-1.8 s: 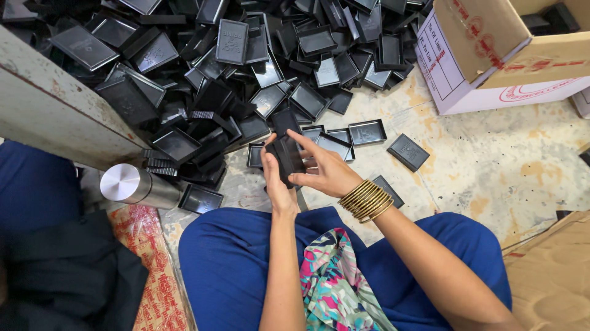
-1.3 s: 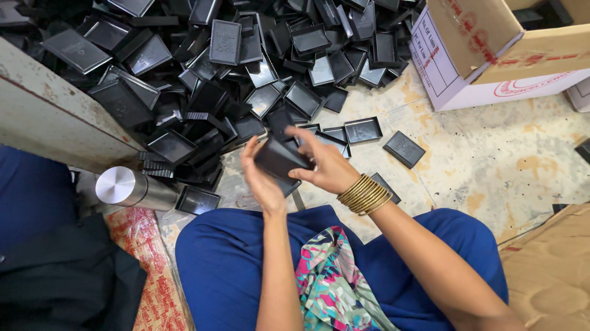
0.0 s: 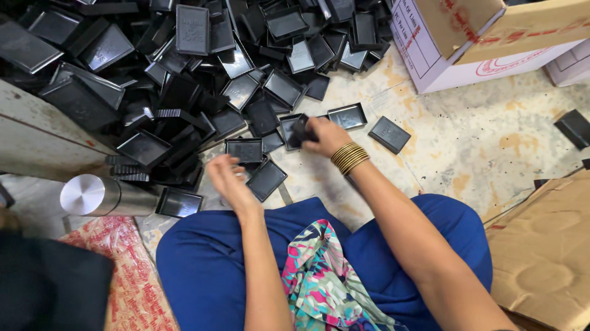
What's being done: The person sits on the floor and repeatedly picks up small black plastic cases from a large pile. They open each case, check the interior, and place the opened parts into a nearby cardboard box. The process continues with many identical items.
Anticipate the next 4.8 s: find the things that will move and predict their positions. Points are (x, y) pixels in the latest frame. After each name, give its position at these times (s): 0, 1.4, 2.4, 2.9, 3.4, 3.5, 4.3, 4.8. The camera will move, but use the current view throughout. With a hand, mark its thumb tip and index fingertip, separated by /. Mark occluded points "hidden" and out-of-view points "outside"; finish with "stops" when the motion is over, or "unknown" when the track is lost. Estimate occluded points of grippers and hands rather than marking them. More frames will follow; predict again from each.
black plastic case: hidden (300, 161) hidden hidden (265, 164) (271, 169) (294, 182) outside
left hand: (223, 160)/(232, 157) (302, 177)/(303, 175) unknown
right hand: (306, 144)/(310, 127) (310, 149)/(329, 120) unknown

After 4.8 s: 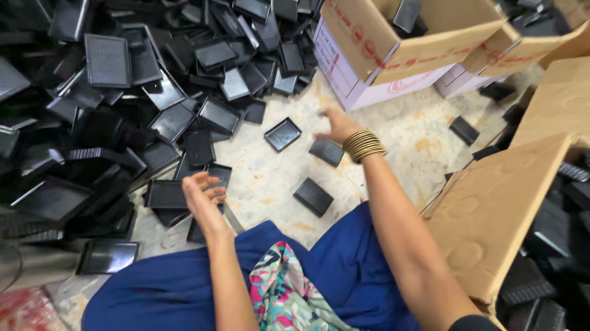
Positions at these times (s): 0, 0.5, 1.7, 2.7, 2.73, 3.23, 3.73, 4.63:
black embossed case half: (326, 151) (281, 161) (214, 183) (228, 186) (228, 187) (222, 216) (345, 28) hidden
black plastic case half: hidden hidden (252, 134) (233, 182) (233, 183) (224, 211) (349, 25) hidden
left hand: (187, 182)/(204, 176) (229, 174)/(229, 174) (183, 185)/(196, 159) (205, 181)/(211, 157) (203, 181)/(211, 157) (164, 197)/(199, 208) (156, 206)/(180, 182) (243, 198)/(236, 181)
right hand: (313, 137)/(319, 109) (280, 179)/(284, 148) (263, 151)/(266, 126) (230, 213)/(228, 161) (231, 213)/(229, 161) (235, 230)/(226, 206) (339, 73)/(338, 76) (256, 164)/(256, 144)

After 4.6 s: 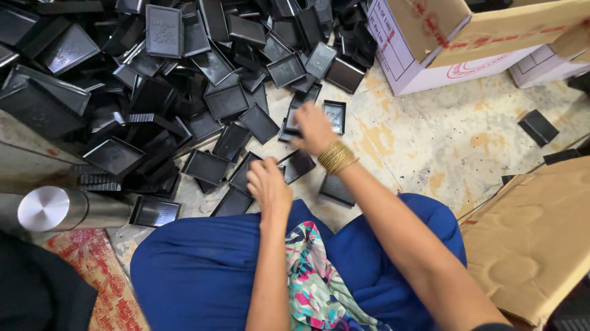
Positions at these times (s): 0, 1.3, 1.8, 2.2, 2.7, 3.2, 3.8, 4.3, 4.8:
black embossed case half: (337, 189) (300, 196) (291, 166) (258, 164) (256, 164) (256, 169) (282, 148) hidden hidden
black plastic case half: hidden (331, 115) (305, 116) (270, 151) (263, 156) (259, 165) (284, 146) hidden hidden
black plastic case tray: (334, 117) (334, 117) (334, 117) (334, 117) (334, 117) (334, 117) (334, 117) (333, 113) (295, 133)
left hand: (277, 176)/(272, 158) (298, 209)/(312, 179) (278, 152)/(282, 149) (232, 154)/(249, 134) (233, 154)/(249, 135) (209, 161)/(234, 156) (211, 163)/(238, 156) (223, 159)/(239, 152) (253, 150)/(252, 144)
right hand: (293, 144)/(295, 123) (328, 148)/(345, 124) (309, 144)/(311, 113) (269, 174)/(268, 131) (263, 179)/(261, 137) (267, 180)/(261, 155) (303, 161)/(306, 153) (333, 107)/(338, 95) (301, 140)/(303, 139)

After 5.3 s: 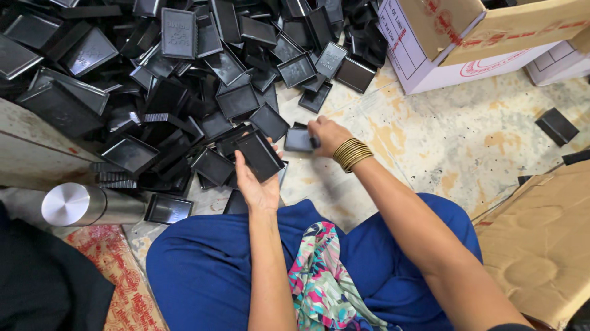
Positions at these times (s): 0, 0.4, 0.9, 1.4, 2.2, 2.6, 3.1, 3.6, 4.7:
black plastic case tray: (259, 155) (248, 146) (247, 149) (244, 166) (256, 157) (253, 158) (257, 158) (261, 181) hidden
black plastic case lid: (300, 140) (288, 147) (293, 155) (337, 119) (261, 145) (259, 153) (259, 156) (263, 179) hidden
left hand: (234, 152)/(251, 136) (255, 148)/(241, 135) (269, 153)/(232, 143) (228, 156)/(229, 147) (234, 151)/(242, 132) (233, 151)/(240, 133) (221, 159)/(231, 139) (211, 168)/(243, 175) (244, 173)/(243, 170)
right hand: (316, 151)/(312, 132) (298, 151)/(296, 126) (304, 153)/(296, 144) (329, 126)/(344, 113) (269, 163)/(270, 126) (263, 176)/(260, 134) (271, 170)/(270, 137) (282, 194)/(278, 176) (321, 79)/(330, 57)

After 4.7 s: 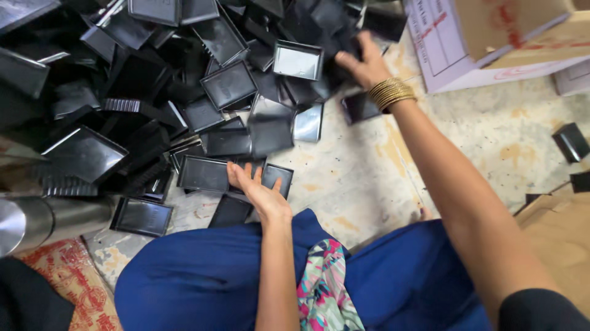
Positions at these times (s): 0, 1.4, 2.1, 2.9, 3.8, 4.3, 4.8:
black plastic case: hidden (298, 149) (322, 127) (273, 153) (271, 158) (256, 194) (261, 190)
left hand: (235, 171)/(232, 163) (274, 147)/(274, 132) (275, 148)/(271, 139) (255, 152)/(254, 125) (244, 158)/(254, 132) (191, 177)/(228, 185) (186, 182)/(228, 189)
right hand: (333, 61)/(346, 34) (301, 180)/(308, 136) (310, 155)/(335, 120) (287, 153)/(303, 119) (274, 192)/(283, 134) (274, 213)/(265, 187) (279, 210)/(280, 186)

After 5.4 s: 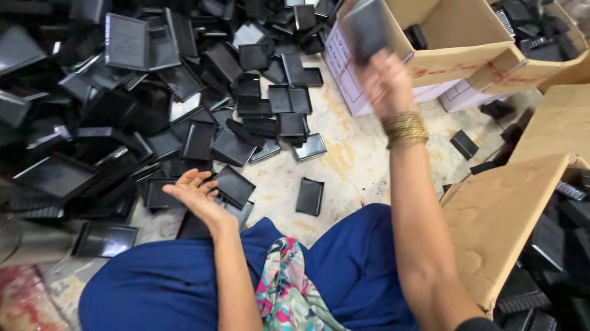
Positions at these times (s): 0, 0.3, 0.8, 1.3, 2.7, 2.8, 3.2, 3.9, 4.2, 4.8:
black plastic case tray: hidden hidden (262, 144) (229, 173) (226, 176) (223, 176) (225, 176) (227, 176) (217, 206) (290, 107)
black plastic case lid: hidden hidden hidden (249, 153) (234, 169) (232, 169) (231, 173) (230, 174) (219, 204) (292, 106)
left hand: (169, 186)/(199, 170) (184, 180)/(205, 174) (227, 164)/(233, 156) (202, 165)/(217, 143) (203, 163)/(213, 141) (201, 164)/(213, 142) (202, 166)/(213, 143) (182, 176)/(195, 157) (150, 191)/(190, 204) (151, 198)/(177, 175)
right hand: (359, 73)/(356, 60) (308, 91)/(312, 79) (266, 149)/(272, 135) (251, 174)/(256, 138) (233, 186)/(236, 140) (233, 186)/(236, 141) (233, 189)/(232, 145) (236, 192)/(231, 158) (231, 220)/(217, 192) (309, 123)/(308, 119)

